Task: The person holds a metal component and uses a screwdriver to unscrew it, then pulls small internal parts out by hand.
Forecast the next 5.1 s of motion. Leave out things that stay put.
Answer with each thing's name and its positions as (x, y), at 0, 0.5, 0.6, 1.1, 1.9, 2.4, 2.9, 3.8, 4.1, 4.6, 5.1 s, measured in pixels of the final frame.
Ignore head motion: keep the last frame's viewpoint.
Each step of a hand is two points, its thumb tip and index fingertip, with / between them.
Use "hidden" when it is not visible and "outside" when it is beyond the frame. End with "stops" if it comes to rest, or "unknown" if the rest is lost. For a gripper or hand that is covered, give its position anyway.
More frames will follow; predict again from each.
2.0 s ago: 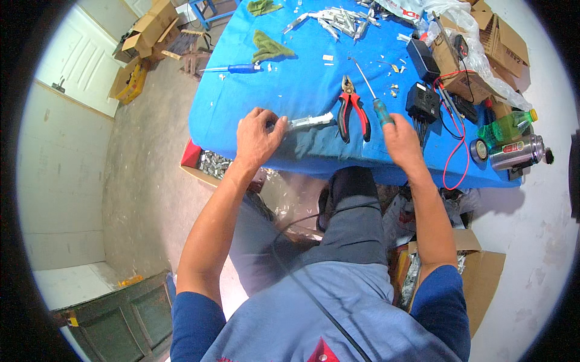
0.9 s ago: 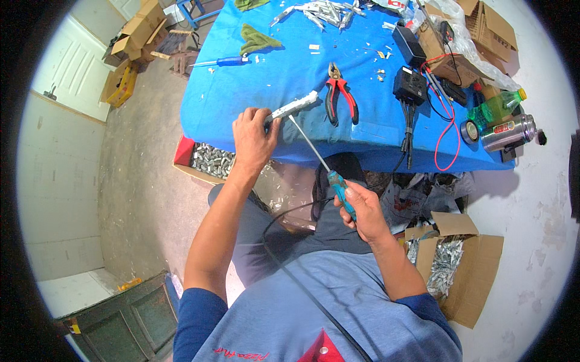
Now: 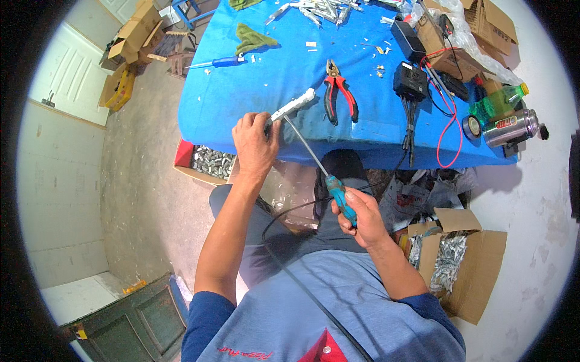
teal-handled screwdriver: (323, 169) (321, 167) (321, 167) (330, 161) (331, 159) (340, 154) (344, 151) (343, 139) (343, 137) (341, 127) (357, 142)
left hand: (277, 122)/(268, 116) (277, 124)/(269, 117) (277, 124)/(269, 117) (280, 125)/(271, 120) (281, 127)/(272, 122) (281, 130)/(272, 123) (281, 129)/(271, 124) (280, 128)/(272, 123) (282, 129)/(273, 124) (281, 129)/(273, 124) (284, 135)/(277, 127)
right hand: (349, 193)/(337, 199) (350, 189)/(334, 193) (349, 190)/(334, 190) (359, 182)/(345, 172) (356, 180)/(348, 165) (370, 165)/(355, 159) (370, 159)/(358, 152) (370, 151)/(358, 141) (366, 153)/(359, 137) (368, 145)/(360, 129) (384, 159)/(374, 143)

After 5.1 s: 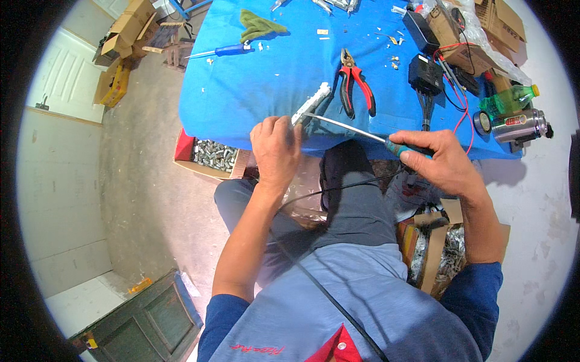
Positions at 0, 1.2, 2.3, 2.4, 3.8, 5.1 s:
teal-handled screwdriver: (378, 138) (368, 139) (281, 65) (279, 66) (347, 115) (341, 100)
long silver metal component: (305, 109) (301, 104) (296, 91) (297, 91) (280, 90) (276, 87)
left hand: (297, 128)/(289, 120) (298, 127)/(288, 120) (283, 123)/(271, 117) (270, 113)/(258, 109) (270, 106)/(261, 99) (270, 105)/(264, 98)
right hand: (406, 157)/(395, 140) (389, 157)/(380, 140) (300, 96)/(293, 91) (303, 95)/(296, 91) (375, 140)/(369, 116) (368, 121)/(359, 102)

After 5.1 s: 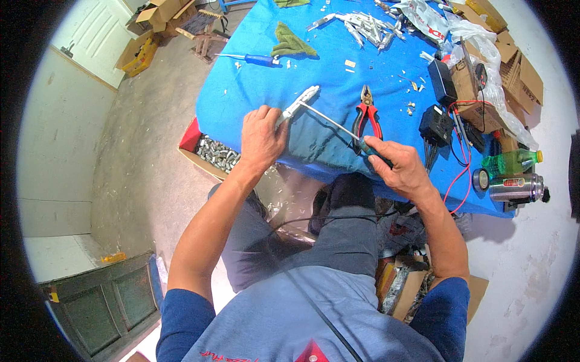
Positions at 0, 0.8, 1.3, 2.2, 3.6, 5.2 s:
teal-handled screwdriver: (352, 134) (349, 133) (347, 138) (340, 140) (350, 135) (350, 142)
right hand: (372, 159)/(368, 140) (367, 151)/(361, 135) (362, 163)/(360, 143) (359, 159)/(352, 146) (370, 162)/(364, 141) (367, 162)/(359, 145)

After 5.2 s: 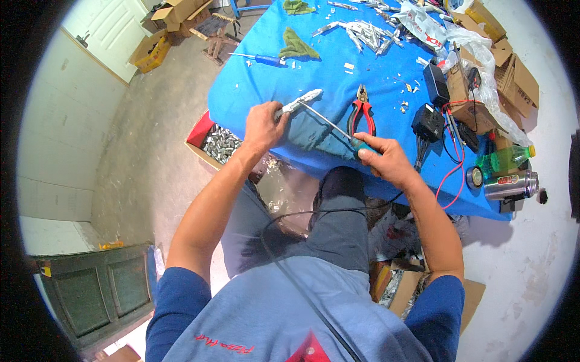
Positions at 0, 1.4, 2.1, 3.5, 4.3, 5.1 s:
teal-handled screwdriver: (346, 135) (301, 108) (331, 63) (334, 164) (329, 166) (337, 152)
long silver metal component: (295, 105) (307, 135) (299, 115) (301, 112) (304, 112) (301, 106)
left hand: (287, 115)/(281, 108) (297, 155)/(289, 140) (292, 127)/(282, 123) (299, 123)/(285, 126) (300, 123)/(285, 128) (301, 118)/(287, 124)
right hand: (361, 153)/(355, 139) (314, 142)/(308, 133) (332, 93)/(337, 93) (348, 189)/(345, 171) (341, 195)/(341, 174) (347, 178)/(349, 158)

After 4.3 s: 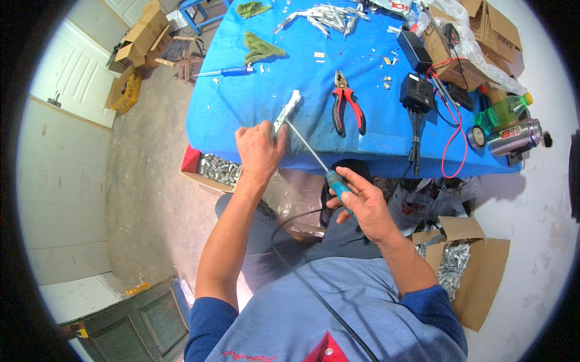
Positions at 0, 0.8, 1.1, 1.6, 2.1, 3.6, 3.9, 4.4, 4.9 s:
teal-handled screwdriver: (324, 166) (328, 149) (328, 158) (326, 154) (335, 161) (335, 149) (338, 138) (351, 158) (347, 174)
long silver metal component: (284, 115) (280, 110) (282, 113) (283, 113) (287, 118) (283, 115) (298, 120) (283, 132) (288, 132)
left hand: (283, 128)/(269, 137) (283, 122)/(271, 132) (284, 126)/(270, 135) (285, 127)/(270, 137) (289, 133)/(274, 145) (287, 128)/(276, 140) (301, 137)/(289, 148) (292, 146)/(280, 156) (295, 145)/(283, 155)
right hand: (342, 193)/(338, 170) (345, 173)/(341, 152) (348, 176)/(341, 161) (344, 176)/(335, 158) (355, 175)/(345, 161) (353, 160)/(345, 149) (351, 158)/(347, 144) (371, 175)/(361, 159) (367, 185)/(356, 173)

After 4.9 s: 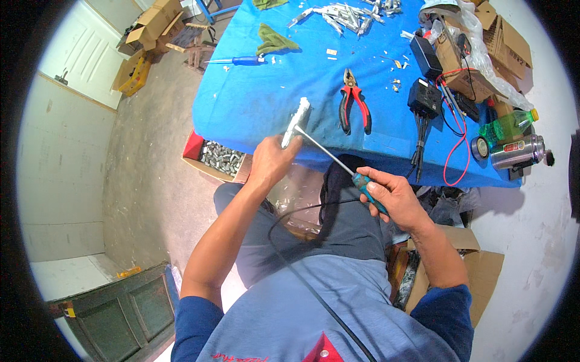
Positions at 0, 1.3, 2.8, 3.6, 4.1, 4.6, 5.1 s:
teal-handled screwdriver: (349, 171) (344, 168) (346, 154) (305, 120) (280, 125) (285, 115) (281, 103)
long silver metal component: (294, 125) (292, 123) (288, 123) (278, 136) (280, 150) (296, 134) (295, 115)
left hand: (299, 139)/(286, 148) (299, 140)/(287, 150) (292, 133)/(290, 153) (266, 136)/(277, 161) (271, 150)/(292, 176) (260, 141)/(261, 155) (275, 113)/(264, 115)
right hand: (368, 184)/(358, 171) (363, 184)/(354, 170) (363, 173)/(356, 156) (306, 144)/(303, 142) (285, 158)/(285, 143) (309, 141)/(297, 122) (310, 116)/(298, 105)

